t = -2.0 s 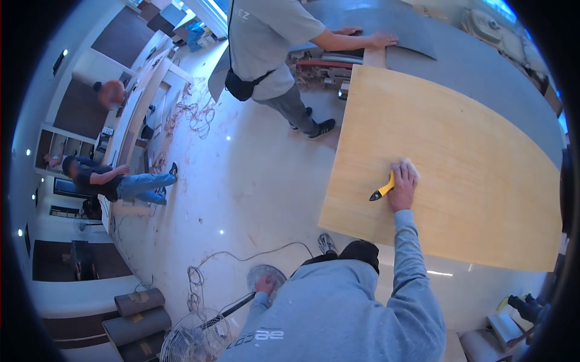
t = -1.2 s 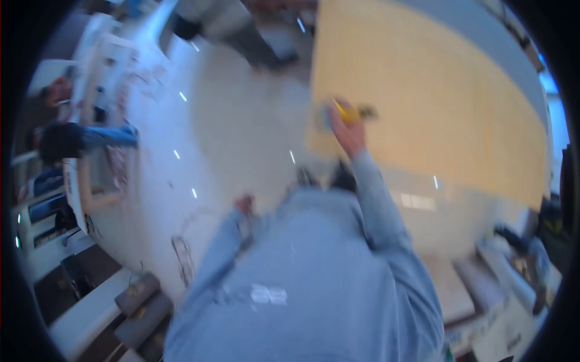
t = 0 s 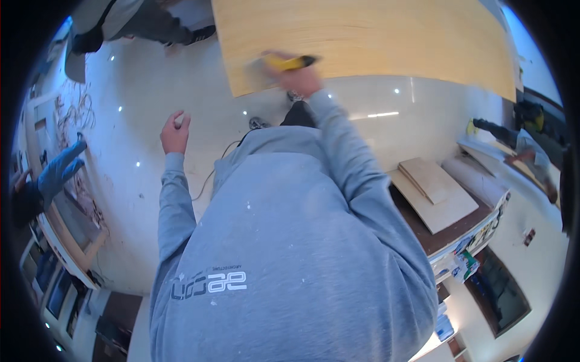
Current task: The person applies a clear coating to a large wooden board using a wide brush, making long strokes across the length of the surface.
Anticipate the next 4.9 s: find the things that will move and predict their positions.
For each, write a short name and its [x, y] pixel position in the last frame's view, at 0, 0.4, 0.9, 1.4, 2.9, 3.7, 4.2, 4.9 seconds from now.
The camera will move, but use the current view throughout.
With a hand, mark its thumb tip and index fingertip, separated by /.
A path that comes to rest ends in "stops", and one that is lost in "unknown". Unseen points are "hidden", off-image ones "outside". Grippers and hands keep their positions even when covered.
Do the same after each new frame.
yellow-handled paintbrush: [282, 64] [267, 58] [411, 46] [423, 76] [251, 65] [330, 3] [320, 25] [271, 5]
left hand: [185, 115]/[181, 110] [199, 125]/[196, 116] [187, 138]/[185, 130] [206, 108]/[206, 97] [226, 68]/[200, 59] [239, 58]/[226, 47] [253, 31]/[236, 20] [239, 26]/[222, 13]
right hand: [268, 68]/[275, 54] [266, 61]/[267, 47] [394, 41]/[400, 36] [408, 63]/[419, 61] [248, 56]/[242, 52] [322, 0]/outside [323, 27]/[318, 19] [272, 7]/[266, 4]

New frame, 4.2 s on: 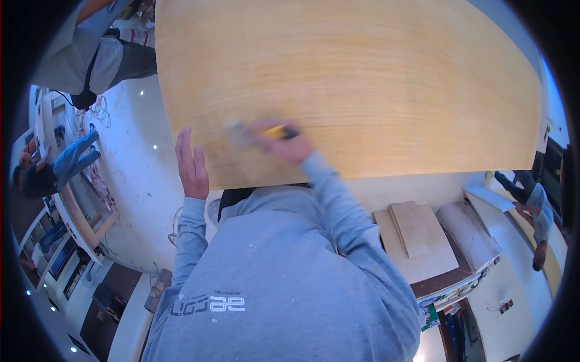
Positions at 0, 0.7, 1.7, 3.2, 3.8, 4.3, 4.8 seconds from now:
yellow-handled paintbrush: [262, 133] [221, 97] [286, 5] [186, 103] [192, 87] [347, 7] outside
left hand: [197, 146]/[186, 128] [184, 145]/[169, 127] [196, 150]/[186, 134] [164, 95]/[150, 79] [183, 82]/[164, 66] [182, 83]/[164, 68] [181, 81]/[161, 71]
right hand: [264, 135]/[261, 124] [220, 102]/[216, 96] [276, 5]/[276, 2] [188, 99]/[190, 85] [196, 86]/[202, 72] [327, 8]/outside outside

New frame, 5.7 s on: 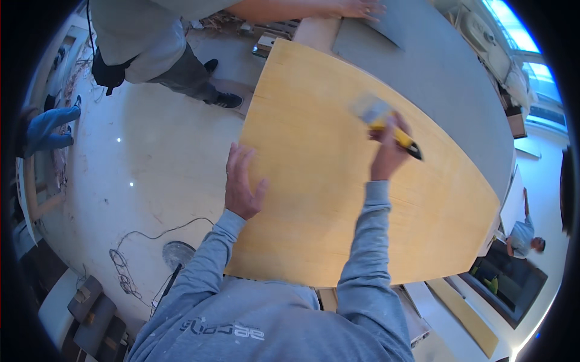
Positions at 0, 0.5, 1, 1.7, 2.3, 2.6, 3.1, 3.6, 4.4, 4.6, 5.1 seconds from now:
yellow-handled paintbrush: [387, 127] [353, 79] [341, 73] [424, 151] [433, 149] [419, 155] [387, 126] [295, 142] [373, 185] [431, 209] [392, 232]
left hand: [266, 176]/[251, 148] [268, 176]/[253, 149] [270, 176]/[255, 149] [267, 176]/[257, 151] [263, 175]/[256, 151] [267, 175]/[255, 149] [262, 173]/[252, 148] [263, 182]/[256, 159] [280, 255]/[278, 242] [275, 263]/[273, 253] [279, 259]/[281, 250]
right hand: [384, 118]/[391, 111] [343, 66]/[346, 61] [338, 60]/[342, 58] [424, 142]/[427, 141] [438, 147]/[439, 144] [418, 152]/[421, 146] [391, 126]/[391, 122] [303, 143]/[304, 139] [381, 182]/[379, 182] [425, 206]/[426, 205] [393, 232]/[394, 230]

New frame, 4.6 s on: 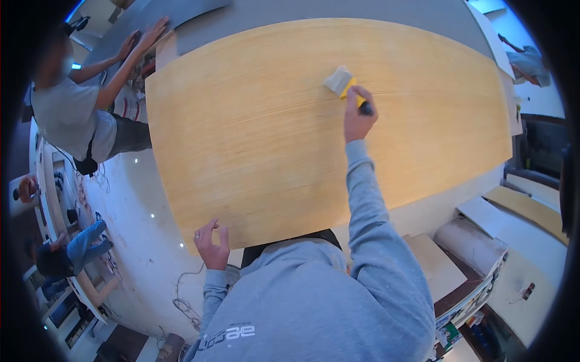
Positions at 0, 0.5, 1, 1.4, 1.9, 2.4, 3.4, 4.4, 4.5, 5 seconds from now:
yellow-handled paintbrush: [350, 90] [326, 141] [303, 191] [300, 202] [352, 173] [393, 165] [396, 193] [419, 149] [372, 194] [457, 166]
left hand: [224, 227]/[216, 218] [222, 221]/[218, 212] [231, 233]/[224, 221] [238, 239]/[229, 225] [239, 258]/[227, 246] [250, 269]/[239, 259] [325, 248]/[315, 237] [319, 250]/[306, 241] [326, 245]/[311, 234] [345, 215]/[332, 195]
right hand: [338, 92]/[340, 90] [328, 141]/[328, 138] [309, 188]/[306, 186] [310, 200]/[309, 197] [349, 180]/[348, 177] [386, 166]/[385, 165] [400, 189]/[398, 187] [418, 151]/[416, 146] [379, 187]/[375, 185] [453, 167]/[454, 164]

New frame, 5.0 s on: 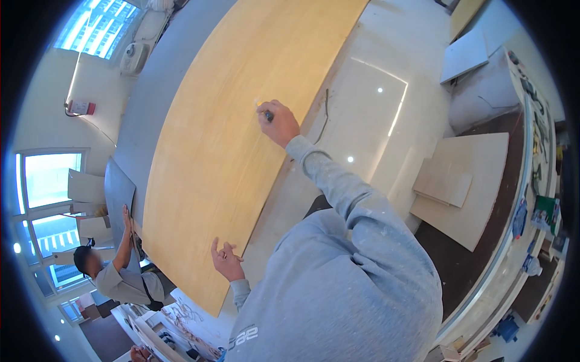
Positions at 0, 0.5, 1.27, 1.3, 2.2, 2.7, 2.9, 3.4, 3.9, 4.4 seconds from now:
yellow-handled paintbrush: [265, 111] [231, 273] [219, 141] [218, 155] [217, 265] [196, 190] [204, 261] [188, 189] [192, 150] [202, 212]
left hand: [230, 243]/[217, 239] [230, 278]/[227, 270] [250, 286]/[246, 284] [248, 285]/[244, 283] [223, 286]/[215, 285] [223, 280]/[216, 278] [204, 274]/[197, 272] [205, 274]/[198, 274] [199, 269]/[196, 270] [182, 248]/[171, 250]
right hand: [259, 118]/[259, 114] [226, 277]/[224, 269] [212, 151]/[219, 146] [212, 170]/[214, 163] [217, 261]/[210, 262] [194, 197]/[188, 195] [206, 258]/[199, 257] [186, 198]/[182, 190] [186, 154]/[188, 150] [200, 213]/[199, 211]

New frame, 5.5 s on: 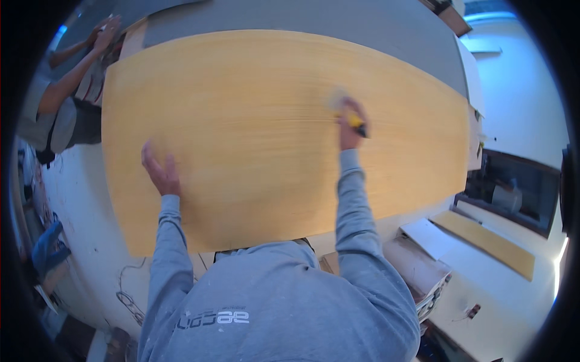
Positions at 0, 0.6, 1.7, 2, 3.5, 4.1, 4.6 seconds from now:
yellow-handled paintbrush: [350, 115] [357, 132] [328, 90] [358, 104] [186, 58] [397, 108] [121, 82]
left hand: [169, 153]/[149, 142] [173, 148]/[154, 135] [188, 125]/[170, 113] [191, 128]/[175, 115] [194, 135]/[180, 121] [195, 134]/[180, 121] [200, 143]/[182, 130]
right hand: [333, 110]/[336, 104] [349, 127]/[350, 121] [330, 88]/[328, 89] [346, 97]/[348, 92] [171, 64]/[169, 62] [393, 100]/[395, 97] [112, 88]/[111, 82]

